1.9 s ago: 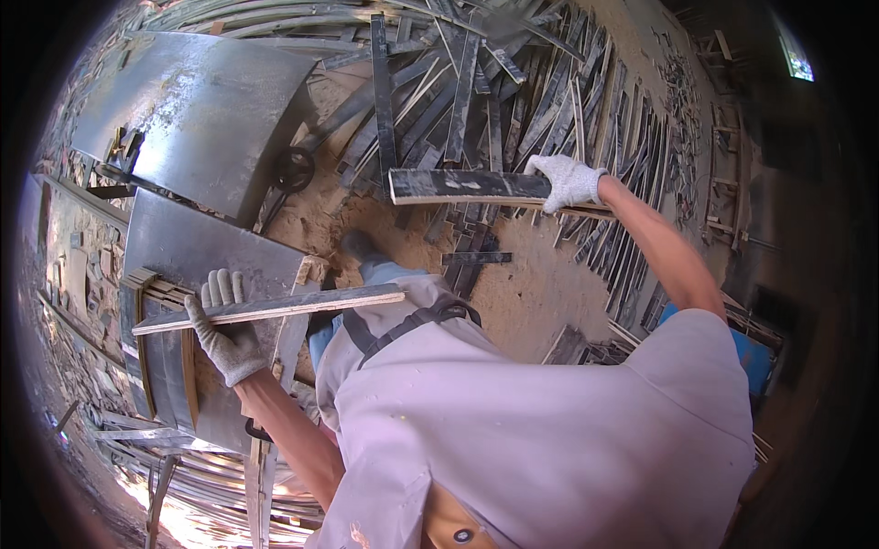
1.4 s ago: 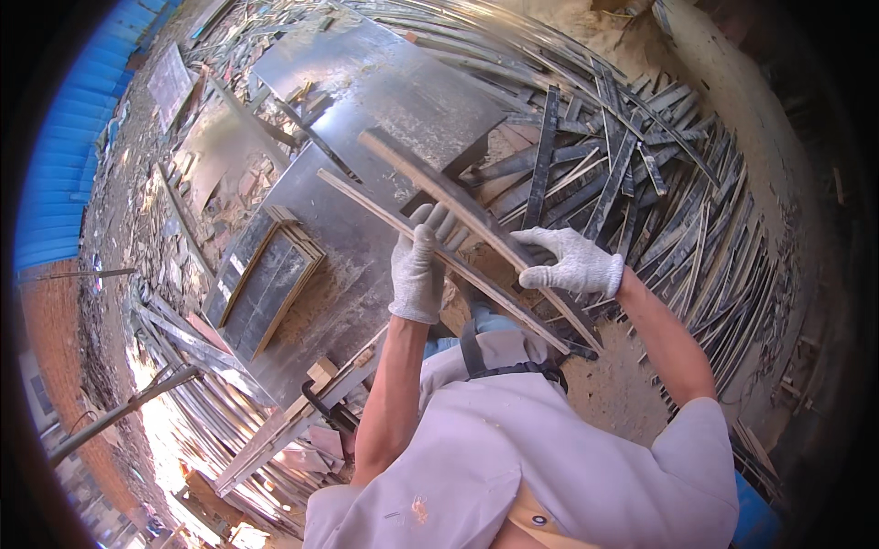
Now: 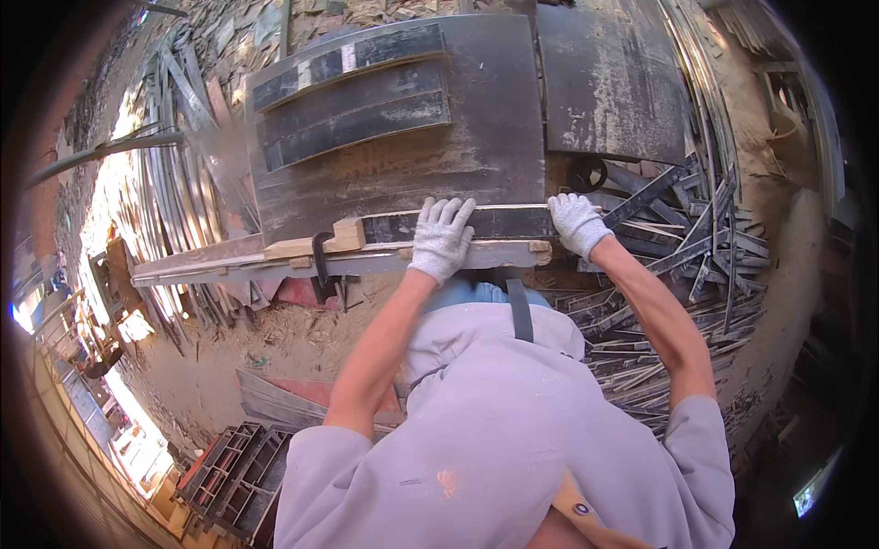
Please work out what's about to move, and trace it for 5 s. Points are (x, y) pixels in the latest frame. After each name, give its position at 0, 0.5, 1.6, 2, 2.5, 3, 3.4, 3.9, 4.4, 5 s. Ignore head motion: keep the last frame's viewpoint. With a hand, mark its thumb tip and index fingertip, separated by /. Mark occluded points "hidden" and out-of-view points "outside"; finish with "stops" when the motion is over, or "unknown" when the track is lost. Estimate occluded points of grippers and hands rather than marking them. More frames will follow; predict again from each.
black-faced plywood strips: (467, 224) (480, 224) (483, 198) (483, 193) (480, 184) (458, 196) (453, 210) (447, 227) stops
sliding metal saw table with fence: (405, 148) (417, 141) (414, 120) (411, 109) (412, 100) (412, 113) (406, 123) (403, 130) (412, 123) (412, 119)
short plywood offcut block: hidden hidden hidden hidden hidden (629, 238) (597, 156) (565, 80) (567, 76) (573, 59)
small dark plywood square: hidden hidden hidden hidden hidden (514, 79) (514, 79) (514, 79) (550, 60) (558, 42)
left hand: (471, 230)/(471, 202) (460, 221)/(464, 204) (456, 196)/(455, 183) (453, 188)/(450, 177) (452, 175)/(445, 165) (454, 186)/(448, 178) (455, 202)/(449, 192) (454, 225)/(448, 210) stops
right hand: (561, 221)/(555, 210) (573, 238)/(574, 198) (586, 206)/(583, 182) (585, 198)/(583, 174) (581, 191)/(589, 163) (637, 257)/(623, 248) (617, 159)/(617, 152) (578, 82)/(578, 71) (578, 75)/(577, 60) (590, 61)/(577, 46)

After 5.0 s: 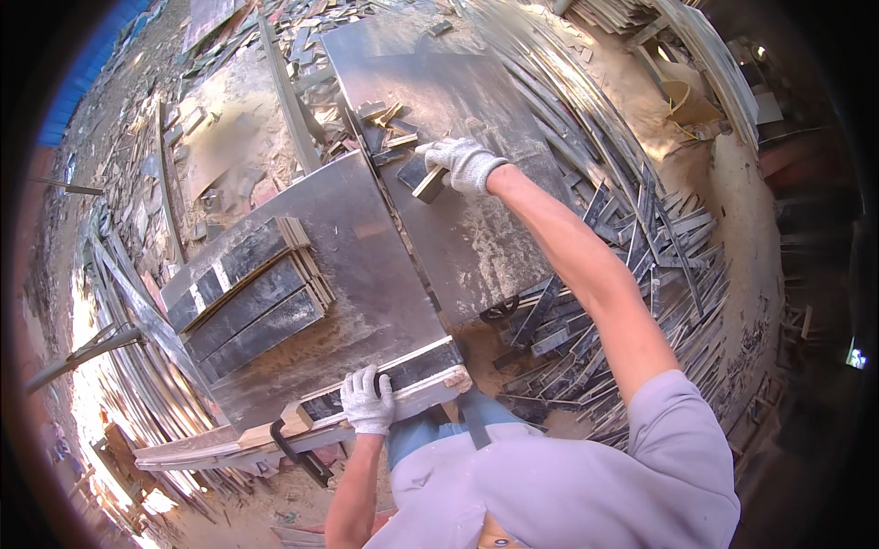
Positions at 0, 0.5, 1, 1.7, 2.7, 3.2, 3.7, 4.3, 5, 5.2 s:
black-faced plywood strips: (380, 380) (379, 380) (377, 377) (374, 372) (373, 360) (438, 311) (451, 273) (453, 223) (442, 203) (442, 205)
sliding metal saw table with fence: (319, 291) (316, 291) (328, 238) (306, 304) stops
short plywood offcut block: (431, 183) (461, 221) (535, 375) hidden hidden hidden hidden hidden hidden hidden
left hand: (383, 378)/(373, 368) (380, 378)/(369, 367) (359, 347)/(346, 337) (373, 369)/(361, 353) (335, 344)/(340, 294) (451, 282)/(441, 277) (460, 243)/(462, 245) (429, 196)/(435, 215) (420, 180)/(426, 197) (419, 182)/(422, 198)
right hand: (447, 176)/(430, 168) (487, 223)/(476, 213) (543, 366)/(537, 370) (440, 339)/(453, 313) (497, 406)/(497, 379) (493, 412)/(503, 373) (492, 380)/(512, 345) (505, 285)/(521, 261) (497, 263)/(515, 235) (496, 262)/(512, 236)

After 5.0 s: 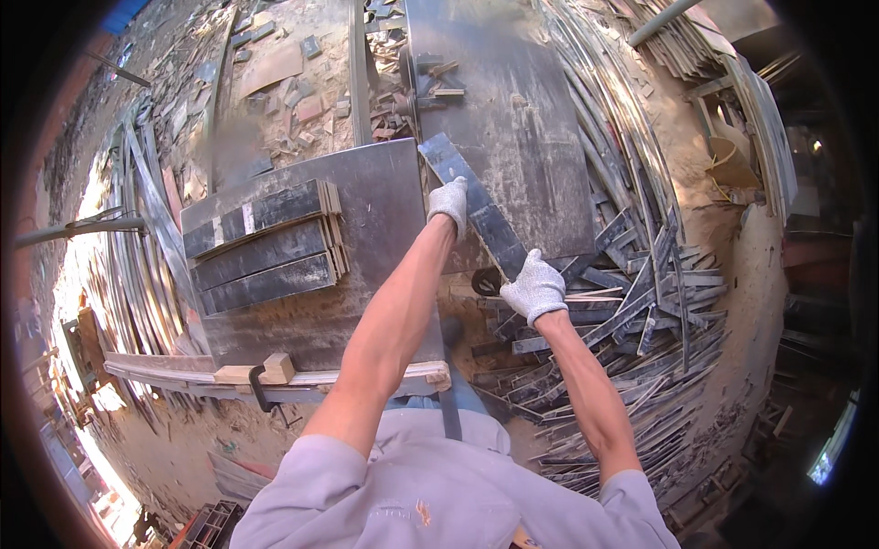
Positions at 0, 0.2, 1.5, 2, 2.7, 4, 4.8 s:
black-faced plywood strips: (477, 206) (476, 207) (480, 218) (479, 224) (480, 221) (460, 193) (286, 305)
left hand: (461, 175)/(462, 190) (459, 175)/(458, 189) (463, 176)/(465, 188) (474, 182)/(479, 185) (459, 182)/(465, 194) (454, 159)/(444, 171) (287, 336)/(295, 333)
right hand: (512, 284)/(537, 262) (511, 284)/(534, 262) (512, 304)/(535, 276) (511, 311)/(533, 284) (514, 305)/(535, 275) (491, 279)/(514, 254) (333, 295)/(312, 251)

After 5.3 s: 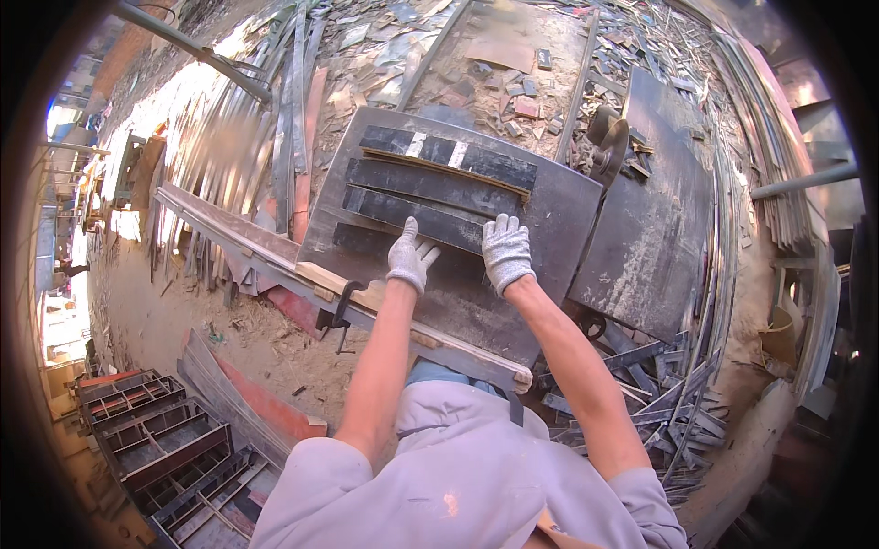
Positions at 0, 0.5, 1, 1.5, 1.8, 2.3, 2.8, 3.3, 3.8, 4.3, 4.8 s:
bundle of black plywood strips: (419, 220) (467, 282) (579, 300) (609, 318) (610, 319) (612, 321) (605, 318) (604, 307) (608, 276) (611, 267) (610, 256)
left hand: (409, 216)/(419, 222) (471, 245)/(462, 253) (603, 297)/(590, 291) (633, 354)/(619, 327) (633, 349)/(619, 326) (636, 341)/(622, 330) (617, 312)/(616, 325) (607, 278)/(599, 286) (606, 248)/(595, 255) (608, 240)/(599, 248) (607, 228)/(592, 232)
right hand: (492, 242)/(493, 229) (516, 380)/(520, 347) (544, 406)/(566, 367) (544, 419)/(573, 379) (547, 422)/(575, 381) (547, 423)/(577, 385) (550, 410)/(577, 390) (581, 383)/(602, 373) (599, 350)/(619, 340) (599, 341)/(622, 333) (597, 328)/(621, 316)

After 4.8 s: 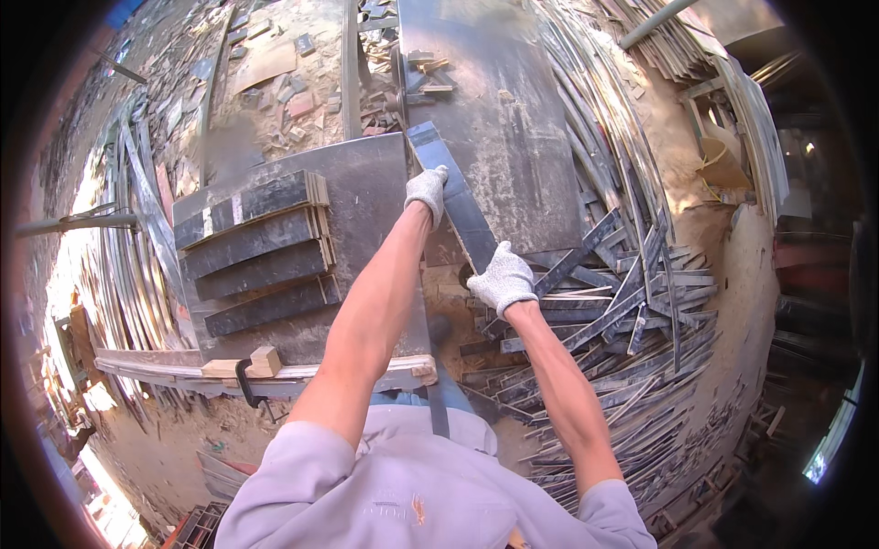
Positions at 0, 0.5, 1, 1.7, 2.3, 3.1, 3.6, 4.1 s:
bundle of black plywood strips: (456, 196) (481, 244) (463, 222) (463, 207) (460, 246) (271, 313) stops
left hand: (446, 167)/(439, 178) (446, 192)/(477, 198) (446, 176)/(449, 188) (452, 162)/(451, 176) (455, 215)/(448, 229) (286, 329)/(256, 291) (280, 298)/(259, 285) (273, 249)/(277, 258)
right hand: (479, 279)/(505, 250) (518, 333)/(478, 322) (490, 304)/(514, 285) (493, 290)/(519, 268) (504, 330)/(523, 301) (331, 293)/(317, 272) (336, 272)/(356, 239) (332, 274)/(354, 246)

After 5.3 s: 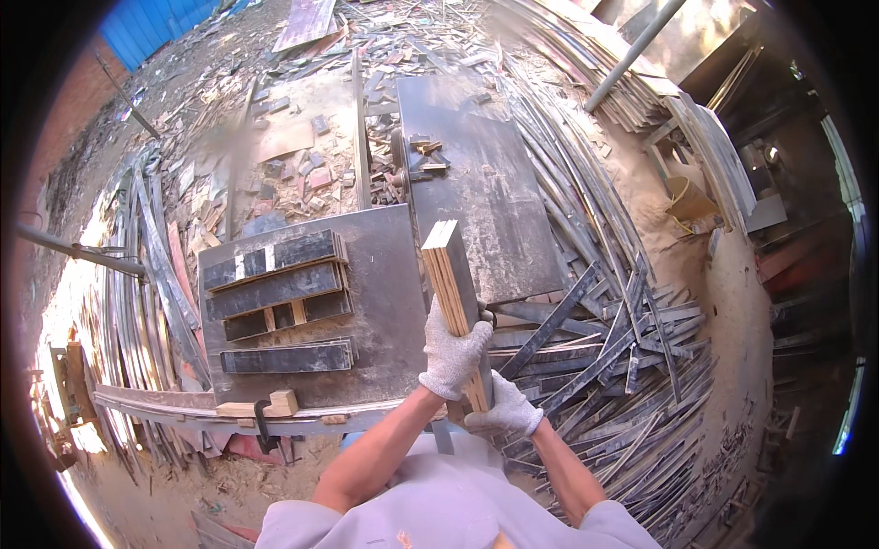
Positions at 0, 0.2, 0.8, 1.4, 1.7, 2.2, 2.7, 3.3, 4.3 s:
bundle of black plywood strips with white marks: (457, 313) (448, 306) (456, 296) (457, 274) (453, 267) (455, 261) (465, 271) (466, 281) (457, 261)
left hand: (483, 322)/(473, 304) (474, 310)/(468, 293) (448, 266)/(443, 280) (447, 246)/(448, 265) (444, 242)/(442, 258) (444, 237)/(440, 253) (435, 227)/(451, 243) (454, 249)/(457, 260) (448, 230)/(445, 242)
right hand: (465, 420)/(472, 382) (468, 413)/(477, 375) (485, 371)/(505, 350) (486, 342)/(505, 322) (484, 335)/(503, 314) (484, 329)/(505, 306) (481, 342)/(487, 327) (486, 357)/(512, 322) (489, 331)/(513, 296)

